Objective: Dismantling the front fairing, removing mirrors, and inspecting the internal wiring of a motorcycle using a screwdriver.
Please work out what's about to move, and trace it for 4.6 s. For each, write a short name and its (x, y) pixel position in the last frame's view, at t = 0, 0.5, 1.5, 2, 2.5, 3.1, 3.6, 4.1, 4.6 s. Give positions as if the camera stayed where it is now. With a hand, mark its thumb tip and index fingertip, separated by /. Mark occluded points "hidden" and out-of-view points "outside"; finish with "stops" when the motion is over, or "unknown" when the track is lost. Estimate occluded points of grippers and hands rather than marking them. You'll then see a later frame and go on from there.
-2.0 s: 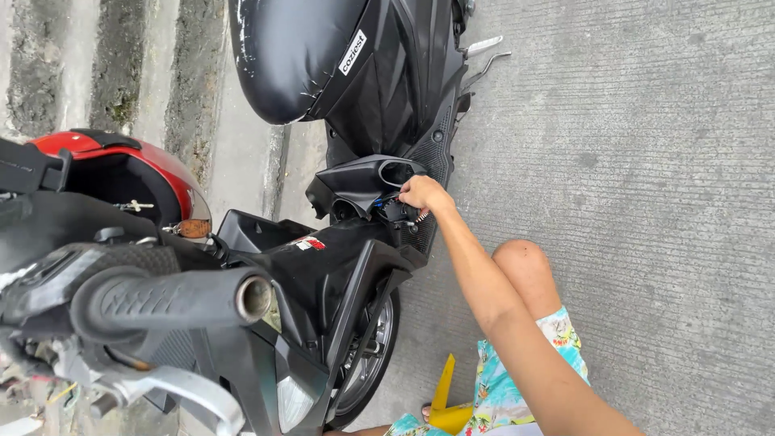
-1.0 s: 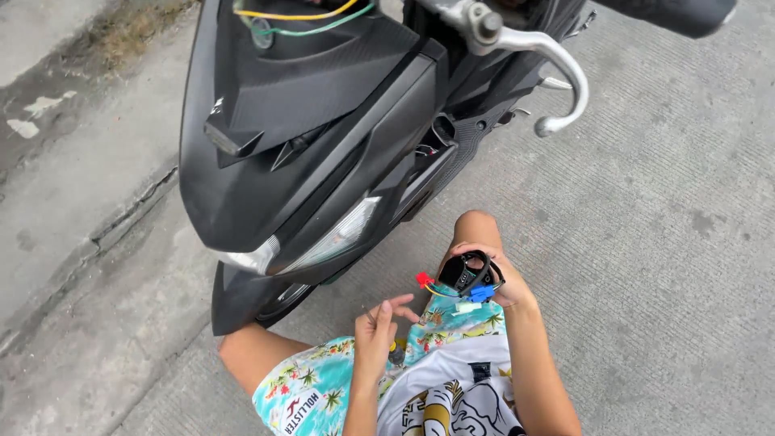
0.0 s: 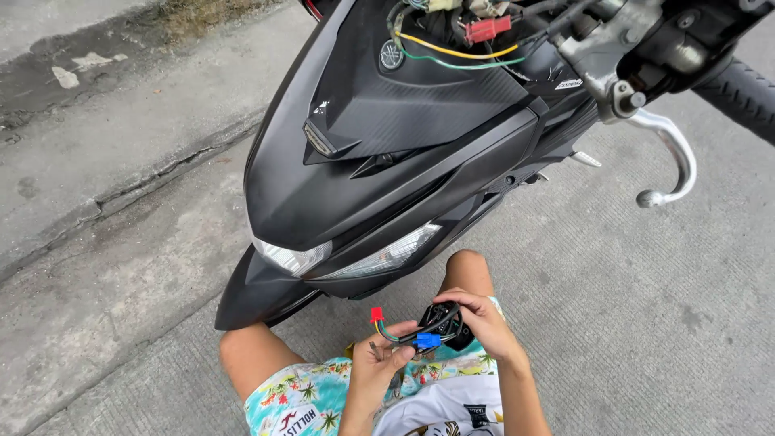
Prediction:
black handlebar switch unit with coloured connectors: (441, 327) (429, 336) hidden hidden (367, 307) (372, 323) (384, 316) (386, 316) (377, 313)
yellow and black screwdriver: (374, 352) hidden hidden hidden (376, 319) (375, 313) (393, 330) (392, 331) (329, 333)
green wire with bullet terminal: (466, 67) (466, 67) (466, 67) (466, 67) (466, 67) (466, 67) (466, 67) (466, 67) (464, 93)
yellow wire: (460, 53) (460, 53) (460, 53) (460, 53) (460, 53) (460, 53) (460, 53) (460, 53) (464, 83)
right hand: (453, 309)/(432, 303) (432, 317)/(415, 314) unknown

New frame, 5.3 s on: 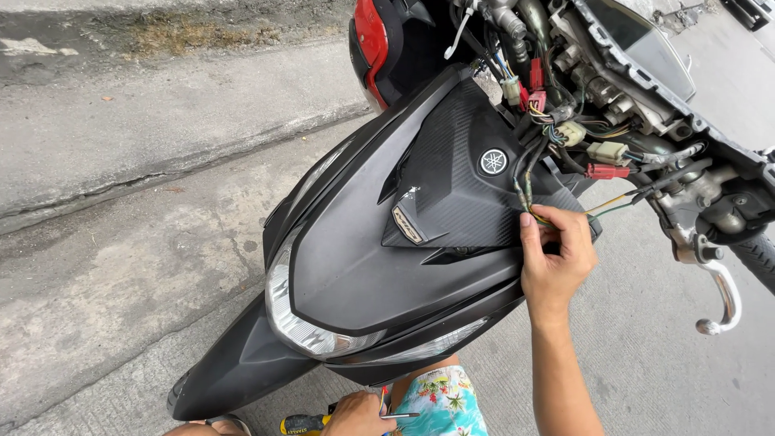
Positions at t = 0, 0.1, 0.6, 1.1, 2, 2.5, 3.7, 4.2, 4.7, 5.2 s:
black handlebar switch unit with coloured connectors: (383, 400) (383, 401) (381, 401) outside (406, 431) outside (376, 415) (386, 421) (395, 421) (400, 426)
yellow and black screwdriver: (327, 420) (329, 420) (326, 422) (393, 412) outside (366, 428) hidden hidden hidden outside
green wire with bullet terminal: (581, 219) (581, 218) (579, 221) (580, 219) hidden hidden (548, 195) (568, 208) (557, 214) (561, 213)
yellow wire: (581, 212) (581, 212) (584, 215) (581, 211) hidden hidden (547, 187) (567, 201) (552, 206) (545, 202)
left hand: (393, 421)/(378, 425) (393, 421)/(377, 426) (389, 419)/(371, 423) (413, 421)/outside outside outside (358, 397)/(352, 407) (375, 402)/(368, 418) (377, 409)/(373, 422) (384, 417)/(375, 427)
right hand: (529, 212)/(535, 210) (529, 210)/(534, 207) (531, 211)/(535, 204) (537, 216)/(552, 200) (536, 219)/(544, 235) (536, 217)/(544, 222) (597, 197)/(572, 179) (626, 214)/(602, 206) (610, 214)/(578, 215) (543, 201)/(545, 205)

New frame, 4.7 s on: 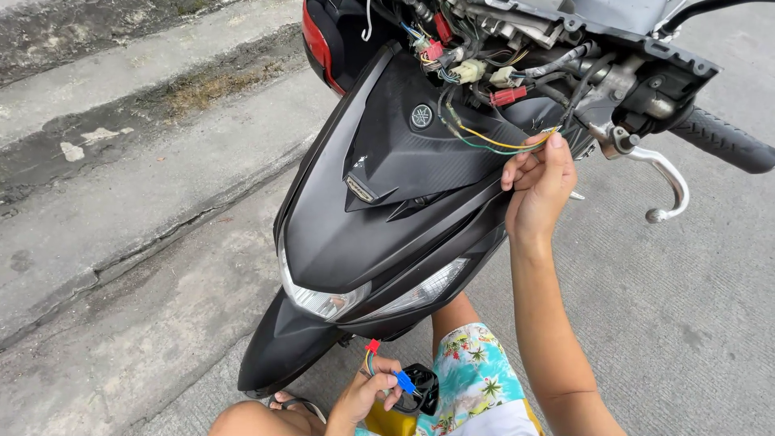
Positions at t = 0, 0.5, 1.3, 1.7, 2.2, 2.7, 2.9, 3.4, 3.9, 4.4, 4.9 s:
black handlebar switch unit with coloured connectors: (415, 389) (419, 392) (414, 392) (412, 392) (420, 389) (483, 365) (493, 316) (514, 283) (519, 275) (517, 278) (506, 315)
yellow and black screwdriver: hidden (400, 405) (397, 402) (397, 403) (398, 405) (461, 368) (485, 326) (490, 237) (487, 231) (488, 235) (489, 294)
green wire with bullet terminal: (515, 153) (514, 150) (512, 148) (533, 162) (540, 168) (568, 161) (575, 165) (566, 167) (572, 162) (570, 166) (567, 188)
left hand: (396, 379)/(395, 391) (402, 385)/(397, 395) (401, 382)/(394, 397) (401, 383)/(390, 400) (396, 382)/(387, 395) (433, 297)/(441, 328) (443, 247)/(451, 272) (504, 135)/(515, 141) (487, 135)/(502, 142) (488, 140)/(505, 148) (511, 234)/(499, 221)
right hand: (557, 137)/(529, 148) (487, 143)/(492, 146) (449, 137)/(445, 124) (477, 145)/(470, 135) (492, 156)/(487, 153) (527, 152)/(500, 145) (529, 155)/(505, 151) (516, 173)/(507, 167) (536, 182)/(519, 196) (533, 183)/(516, 194) (530, 210)/(513, 221)

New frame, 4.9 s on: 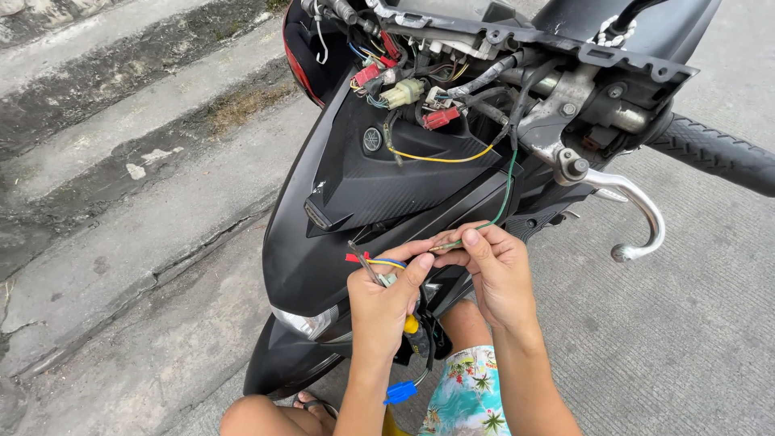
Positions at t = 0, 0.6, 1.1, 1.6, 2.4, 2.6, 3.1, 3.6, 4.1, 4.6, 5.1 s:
black handlebar switch unit with coloured connectors: (424, 345) (431, 338) (433, 334) (440, 350) (450, 358) (453, 359) (420, 371) (413, 351) (424, 305) (420, 292) (446, 296)
yellow and black screwdriver: (408, 321) (413, 317) (400, 315) (396, 317) (414, 334) (416, 337) (389, 311) (393, 282) (394, 272) (378, 274) (412, 275)
green wire with bullet terminal: (504, 205) (501, 201) (494, 203) (481, 210) (476, 210) (481, 210) (478, 211) (446, 188) (419, 161) (451, 158) (473, 169)
left hand: (434, 257)/(429, 241) (427, 257)/(427, 293) (429, 270)/(429, 262) (443, 284)/(434, 265) (467, 289)/(457, 281) (468, 290)/(459, 285) (429, 279)/(429, 277) (422, 267)/(430, 281) (425, 252)/(432, 266) (405, 257)/(415, 279) (432, 250)/(442, 268)
right hand: (464, 229)/(451, 240) (446, 248)/(440, 241) (446, 258)/(439, 256) (455, 267)/(446, 268) (466, 270)/(460, 285) (468, 274)/(461, 288) (442, 268)/(435, 266) (432, 259)/(426, 261) (435, 233)/(429, 238) (431, 242)/(427, 240) (441, 240)/(433, 242)

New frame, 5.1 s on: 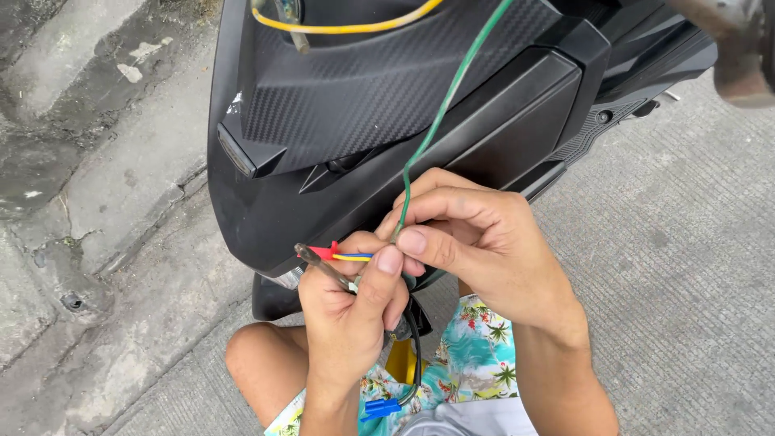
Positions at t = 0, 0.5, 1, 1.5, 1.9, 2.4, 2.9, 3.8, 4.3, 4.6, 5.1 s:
black handlebar switch unit with coloured connectors: (412, 329) (449, 316) (446, 321) (407, 358) outside outside (379, 429) (413, 419) (417, 429) (400, 421) (399, 393)
yellow and black screwdriver: (357, 291) (392, 295) (385, 301) (361, 358) (325, 431) outside (319, 435) outside outside outside (366, 398)
green wire with bullet terminal: (438, 119) (433, 106) (403, 124) (414, 161) (437, 179) (404, 117) stops
left hand: (392, 248)/(415, 269) (396, 253)/(404, 286) (404, 261)/(414, 297) (344, 313)/(365, 352) (233, 359)/(255, 402) (211, 366)/(232, 388) (232, 356)/(253, 368) (249, 390)/(317, 351) (254, 406)/(309, 388) (290, 389)/(309, 408) (417, 354)/(396, 371)
right hand: (403, 237)/(392, 235) (412, 231)/(401, 237) (411, 235)/(399, 243) (402, 249)/(385, 248) (431, 260)/(417, 254) (365, 402)/(364, 403) (370, 377)/(376, 383) (401, 351)/(400, 367) (402, 357)/(409, 372) (394, 362)/(385, 367) (490, 233)/(487, 151)

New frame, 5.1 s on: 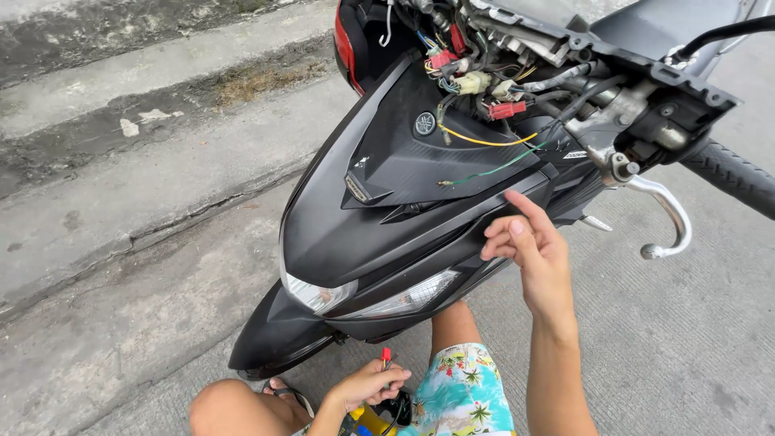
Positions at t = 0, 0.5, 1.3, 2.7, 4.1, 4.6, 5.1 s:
black handlebar switch unit with coloured connectors: (392, 407) (403, 401) (402, 396) (377, 416) (369, 381) (371, 391) (375, 396)
yellow and black screwdriver: (361, 413) hidden hidden (345, 411) (357, 369) (353, 403) (354, 407)
green wire with bullet terminal: (494, 168) (497, 167) (489, 162) (488, 174) (480, 194) stops
yellow wire: (489, 143) (489, 143) (491, 152) (488, 156) (485, 180) stops
left hand: (410, 371)/(391, 386) (415, 373)/(398, 388) (423, 368)/(406, 385) (378, 424)/(391, 431) (372, 384)/(379, 385) (384, 383)/(375, 379) (388, 388)/(378, 389)
right hand: (513, 224)/(506, 194) (533, 150)/(516, 149) (503, 148)/(491, 138) (502, 188)/(492, 178) (500, 174)/(489, 180) stops

